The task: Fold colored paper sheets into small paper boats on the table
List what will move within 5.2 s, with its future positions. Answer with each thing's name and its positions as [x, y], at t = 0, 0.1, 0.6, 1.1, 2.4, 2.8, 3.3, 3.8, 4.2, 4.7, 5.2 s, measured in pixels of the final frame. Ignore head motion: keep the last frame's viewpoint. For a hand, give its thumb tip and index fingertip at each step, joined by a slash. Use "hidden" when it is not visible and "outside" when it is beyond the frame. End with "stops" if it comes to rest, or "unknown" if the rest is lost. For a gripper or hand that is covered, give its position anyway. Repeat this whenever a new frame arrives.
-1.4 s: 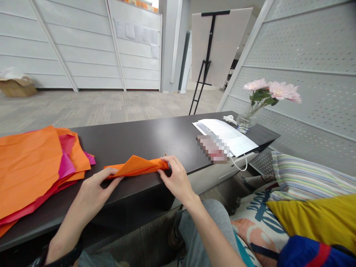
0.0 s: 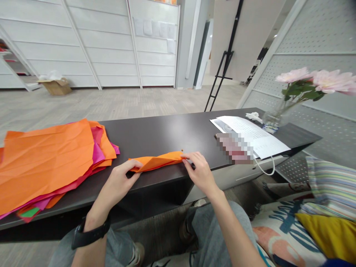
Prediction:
left hand: [141, 171]/[142, 171] [141, 171]/[142, 171] [142, 171]/[144, 171] [145, 171]/[144, 171] [144, 166]/[141, 160] [142, 165]/[139, 161] [141, 165]/[139, 164] [140, 164]/[137, 163] [140, 165]/[138, 164] [140, 165]/[138, 165] [141, 166]/[140, 166]
right hand: [185, 160]/[180, 159] [183, 162]/[178, 159] [183, 161]/[181, 163] [183, 163]/[182, 164] [180, 160]/[185, 155] [182, 161]/[178, 160] [184, 158]/[181, 158] [182, 161]/[185, 173] [180, 164]/[179, 152] [179, 169]/[177, 152] [180, 165]/[177, 167]

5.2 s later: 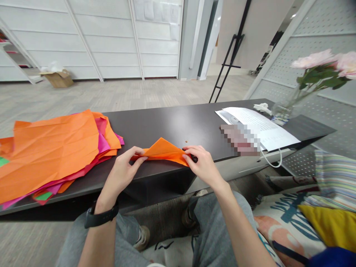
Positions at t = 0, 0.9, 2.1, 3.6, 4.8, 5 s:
folded orange paper: [162, 151] [160, 149] [166, 144] [160, 147] stops
left hand: [146, 157]/[145, 156] [146, 155]/[143, 155] [143, 155]/[136, 145] [145, 156]/[140, 155] [143, 155]/[139, 155] [142, 154]/[137, 149]
right hand: [185, 155]/[182, 158] [187, 153]/[187, 154] [188, 152]/[194, 154] [187, 148]/[191, 146] [182, 153]/[181, 146] [181, 154]/[180, 152]

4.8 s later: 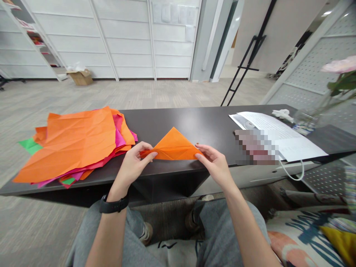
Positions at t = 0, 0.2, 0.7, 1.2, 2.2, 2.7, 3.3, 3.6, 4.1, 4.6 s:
folded orange paper: [174, 146] [175, 146] [182, 142] [181, 144] [183, 143] [182, 143] [177, 141] stops
left hand: [156, 153]/[152, 152] [156, 151]/[151, 146] [150, 147]/[149, 144] [152, 150]/[149, 151] [158, 155]/[158, 151] [156, 150]/[158, 151] [152, 146]/[146, 139] [156, 151]/[149, 147] [154, 147]/[146, 133] [153, 146]/[150, 147]
right hand: [195, 155]/[193, 148] [193, 156]/[192, 153] [200, 150]/[196, 149] [199, 148]/[195, 149] [199, 147]/[196, 148] [199, 149]/[195, 148] stops

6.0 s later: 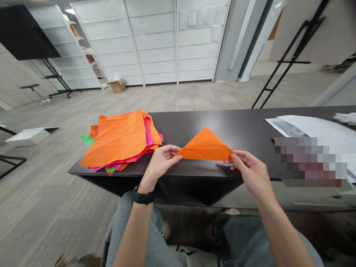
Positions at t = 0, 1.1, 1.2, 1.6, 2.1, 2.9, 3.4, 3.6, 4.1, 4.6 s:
folded orange paper: [205, 146] [206, 146] [205, 147] [205, 146] [204, 145] [204, 146] [204, 145] [206, 145] [205, 138] [201, 146]
right hand: [229, 154]/[228, 154] [230, 153]/[228, 153] [231, 153]/[228, 153] [230, 155]/[227, 154] [232, 153]/[226, 154] [234, 155]/[226, 156] [232, 155]/[223, 156] [233, 157]/[223, 156] [235, 156]/[224, 155] [220, 172]/[222, 152]

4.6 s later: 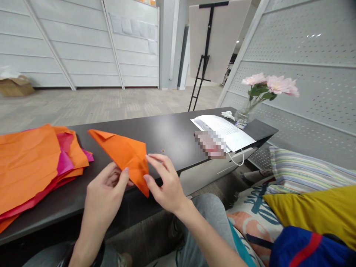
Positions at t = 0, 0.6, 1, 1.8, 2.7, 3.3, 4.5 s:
folded orange paper: [126, 156] [138, 157] [139, 163] [157, 164] [147, 173] [147, 176] [140, 170]
left hand: [132, 168]/[128, 168] [139, 168]/[137, 162] [135, 166]/[135, 162] [141, 173]/[146, 169] [124, 178]/[141, 172] [132, 197]/[148, 177] [135, 203]/[147, 176]
right hand: [147, 176]/[146, 156] [142, 175]/[130, 171] [146, 171]/[136, 166] [156, 167]/[159, 166] [165, 169]/[150, 165] [160, 178]/[142, 165] [154, 176]/[141, 168]

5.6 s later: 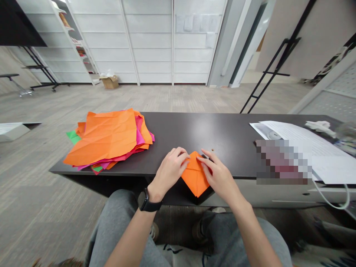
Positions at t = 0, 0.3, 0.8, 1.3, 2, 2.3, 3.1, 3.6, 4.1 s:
folded orange paper: [196, 174] [196, 173] [191, 165] [190, 164] [187, 164] [186, 164] [188, 169] [188, 151] [188, 160]
left hand: [187, 161]/[191, 160] [196, 177]/[197, 164] [182, 171]/[187, 161] [182, 171]/[185, 162] [187, 190]/[188, 160] [179, 186]/[186, 163] [176, 173]/[183, 169] [181, 153]/[182, 156] [181, 170]/[181, 161]
right hand: [205, 164]/[197, 157] [202, 167]/[194, 159] [204, 170]/[196, 160] [203, 170]/[197, 161] [200, 183]/[194, 168] [202, 175]/[194, 170] [202, 176]/[196, 168] [196, 171]/[196, 150] [198, 171]/[191, 164]

